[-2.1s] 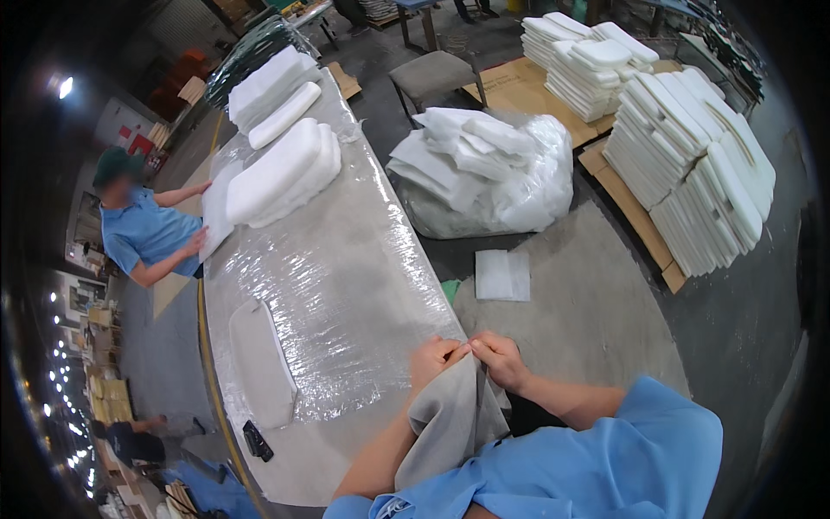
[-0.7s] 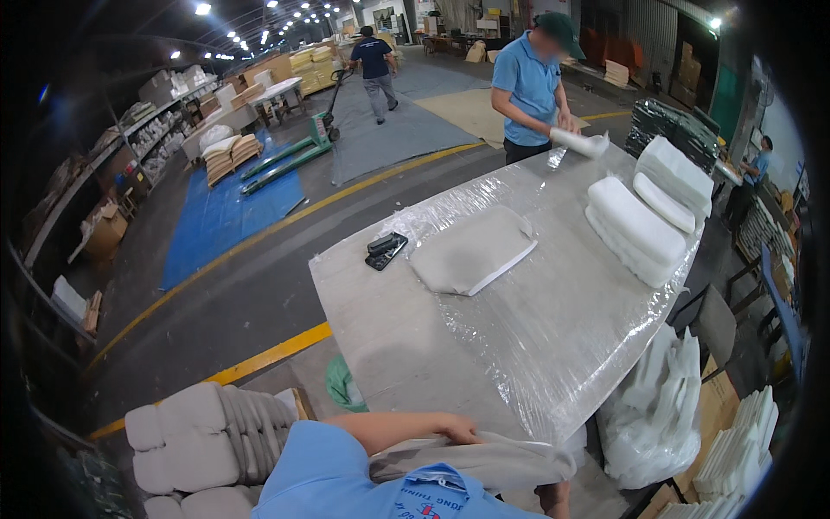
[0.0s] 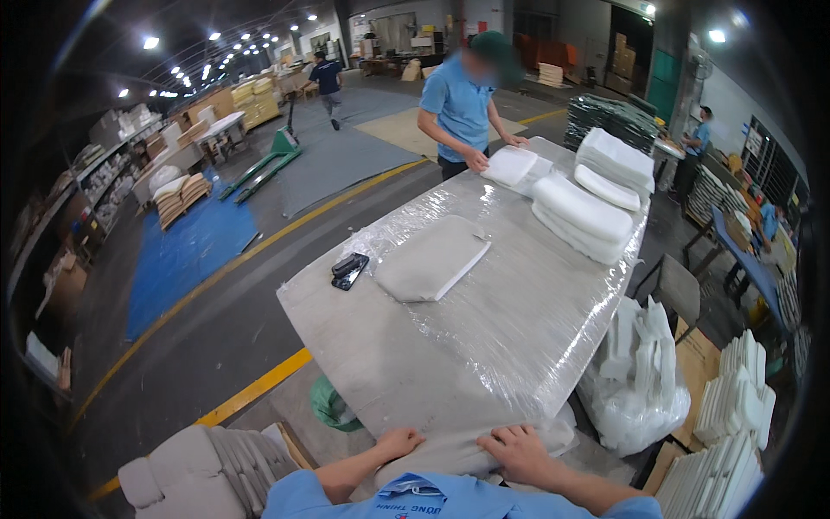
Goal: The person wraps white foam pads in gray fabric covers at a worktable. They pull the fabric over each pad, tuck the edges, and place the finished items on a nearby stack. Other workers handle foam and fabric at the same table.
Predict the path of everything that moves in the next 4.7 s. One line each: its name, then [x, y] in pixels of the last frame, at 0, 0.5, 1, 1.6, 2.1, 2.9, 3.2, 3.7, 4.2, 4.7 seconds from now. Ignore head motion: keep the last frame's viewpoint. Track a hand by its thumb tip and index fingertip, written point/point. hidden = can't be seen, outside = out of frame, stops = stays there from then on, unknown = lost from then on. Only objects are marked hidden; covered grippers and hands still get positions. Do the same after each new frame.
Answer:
foam pad in gray fabric cover: [460, 453] [534, 360] [478, 423] [458, 468] [465, 489] [474, 478] [471, 475] [466, 455] [478, 458] [490, 482]
left hand: [430, 436]/[417, 436] [426, 388]/[428, 376] [478, 400]/[482, 401] [480, 441]/[472, 447] [497, 452]/[495, 450] [495, 445]/[495, 440] [500, 443]/[501, 440] [503, 421]/[499, 429] [515, 422]/[509, 427] [497, 449]/[488, 451]
right hand: [498, 470]/[482, 443] [556, 409]/[573, 383] [459, 486]/[461, 460] [552, 448]/[546, 450] [527, 471]/[526, 470] [514, 442]/[516, 440] [506, 435]/[509, 432] [530, 447]/[523, 446] [534, 451]/[529, 449] [550, 449]/[529, 442]

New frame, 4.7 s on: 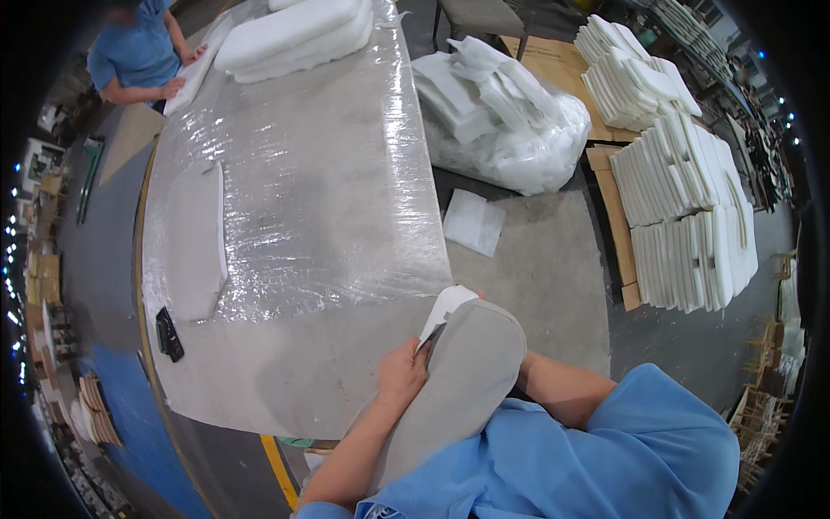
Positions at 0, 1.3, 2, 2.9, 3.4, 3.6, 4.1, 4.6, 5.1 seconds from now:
foam pad in gray fabric cover: [454, 383] [427, 375] [430, 381] [457, 380] [471, 390] [479, 397] [474, 395] [468, 391] [463, 394]
left hand: [427, 345]/[421, 351] [402, 329]/[404, 332] [413, 315]/[411, 325] [447, 339]/[447, 330] [472, 337]/[472, 323] [490, 343]/[494, 331] [499, 330]/[491, 326] [495, 313]/[481, 320] [485, 321]/[474, 326]
right hand: [479, 292]/[449, 310] [457, 342]/[452, 351] [438, 375]/[433, 351] [464, 309]/[456, 313] [492, 311]/[491, 308] [509, 325]/[507, 326] [503, 324]/[507, 322] [495, 316]/[496, 322] [478, 327]/[474, 333]

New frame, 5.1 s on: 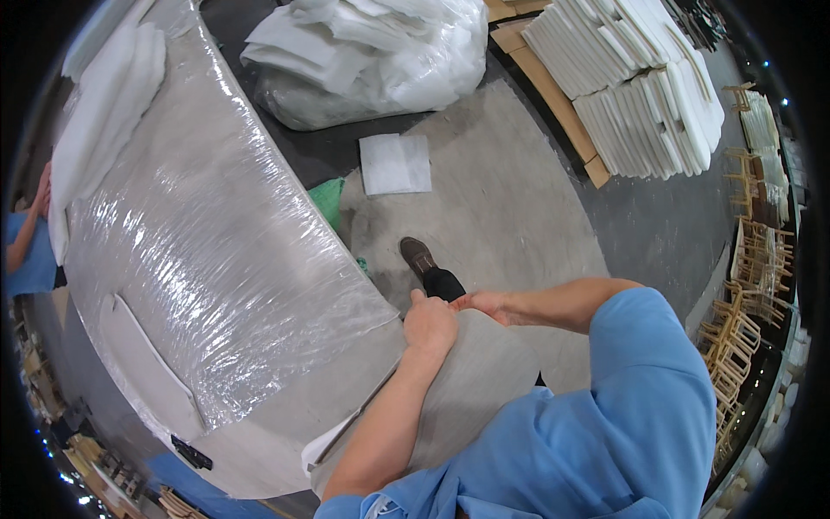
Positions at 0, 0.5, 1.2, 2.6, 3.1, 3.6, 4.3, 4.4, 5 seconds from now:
foam pad in gray fabric cover: [456, 389] [445, 389] [410, 406] [404, 427] [382, 411] [399, 414] [417, 418] [417, 419] [425, 389]
left hand: [446, 305]/[437, 313] [454, 349]/[458, 325] [432, 346]/[428, 311] [410, 481]/[357, 447] [452, 307]/[439, 314] [453, 348]/[436, 339] [473, 358]/[458, 343] [471, 359]/[456, 344] [464, 311]/[456, 321]
right hand: [443, 309]/[441, 316] [450, 303]/[438, 314] [440, 312]/[442, 312] [440, 357]/[435, 362] [433, 343]/[420, 348] [446, 333]/[437, 342] [462, 340]/[455, 349] [463, 340]/[455, 348] [451, 321]/[442, 328]

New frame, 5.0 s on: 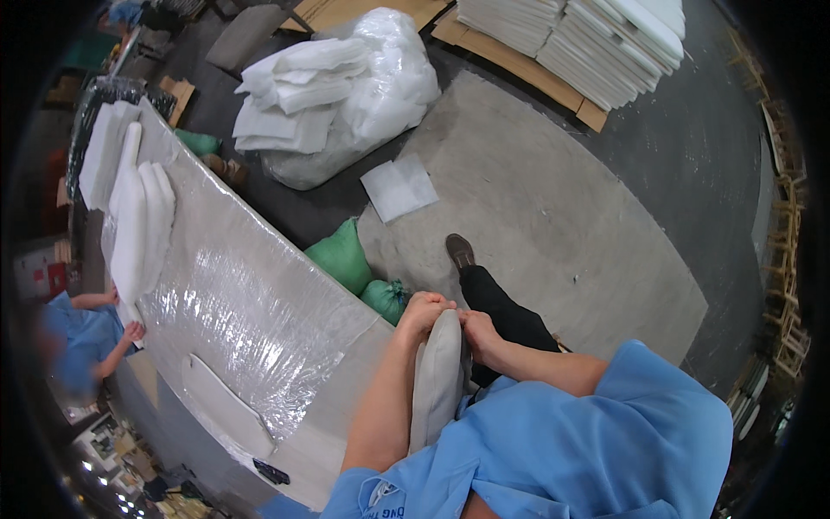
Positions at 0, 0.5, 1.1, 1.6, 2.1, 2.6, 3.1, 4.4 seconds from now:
foam pad in gray fabric cover: [438, 379] [465, 375] [488, 345] [436, 367] [429, 407] [413, 394] [411, 384] [418, 397]
left hand: [457, 300]/[450, 311] [461, 304]/[455, 306] [465, 295]/[465, 290] [379, 353]/[395, 348] [392, 404]/[401, 398] [383, 413]/[393, 404] [376, 411]/[382, 408] [427, 443]/[431, 434]
right hand: [454, 312]/[446, 321] [459, 310]/[453, 318] [448, 282]/[446, 289] [399, 304]/[403, 308] [311, 401]/[285, 386] [358, 386]/[315, 361] [369, 370]/[356, 346] [376, 377]/[375, 363]

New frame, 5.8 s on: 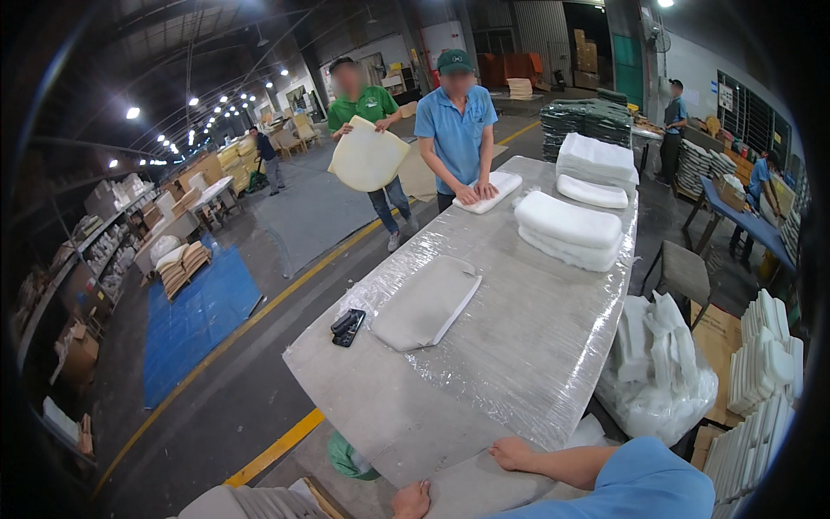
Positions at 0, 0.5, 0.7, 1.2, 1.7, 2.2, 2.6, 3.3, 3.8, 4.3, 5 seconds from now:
foam pad in gray fabric cover: [480, 488] [479, 489] [478, 488] [479, 488] [482, 487] [485, 492] [477, 497] [480, 499] [484, 494] [476, 491] [438, 498]
left hand: [428, 478]/[425, 485] [427, 478]/[425, 487] [429, 478]/[426, 483] [430, 481]/[426, 486] [430, 480]/[426, 486] [428, 482]/[423, 491] [428, 480]/[423, 487] [410, 496]/[412, 500] [415, 494]/[409, 494] [404, 496]/[405, 498] [367, 476]/[391, 476]
right hand: [486, 451]/[494, 453] [486, 451]/[494, 451] [486, 450]/[494, 452] [485, 450]/[495, 451] [487, 450]/[494, 451] [490, 452]/[498, 454] [489, 452]/[497, 452] [500, 457]/[511, 459] [499, 449]/[508, 448] [550, 441]/[546, 441] [502, 505]/[473, 478]

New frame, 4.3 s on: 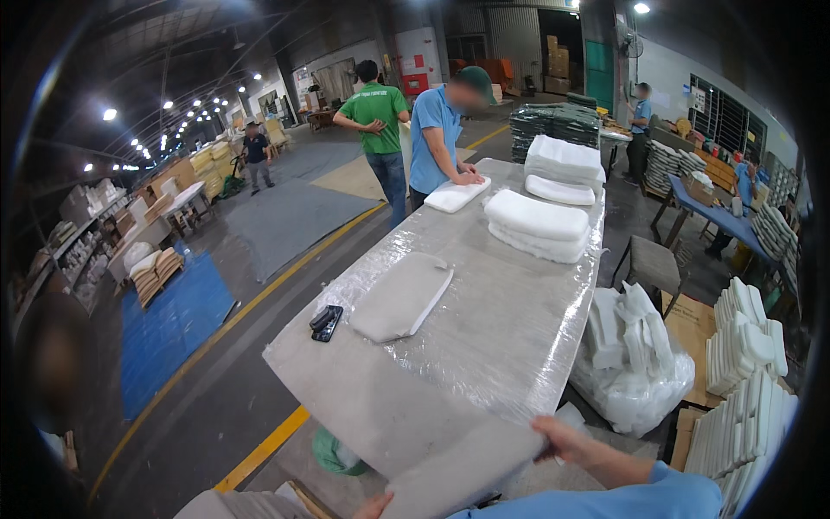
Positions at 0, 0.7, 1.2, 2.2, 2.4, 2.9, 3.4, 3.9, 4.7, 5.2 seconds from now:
foam pad in gray fabric cover: [464, 474] [428, 481] [461, 495] [474, 491] [482, 490] [469, 494] [474, 493] [474, 489] stops
left hand: [393, 486]/[394, 489] [356, 465]/[379, 464] [409, 489]/[414, 497] [405, 489]/[402, 491] [409, 482]/[407, 481] [406, 483]/[403, 483] [412, 488]/[400, 500] [411, 488]/[403, 501] [409, 506]/[395, 514] [412, 507]/[398, 518]
right hand: [531, 418]/[527, 420] [493, 480]/[461, 456] [490, 470]/[483, 451] [519, 447]/[520, 444] [502, 453]/[496, 440] [488, 454]/[487, 445] [497, 442]/[502, 439] [495, 440]/[502, 438] [531, 446]/[547, 440] [529, 445]/[540, 444]

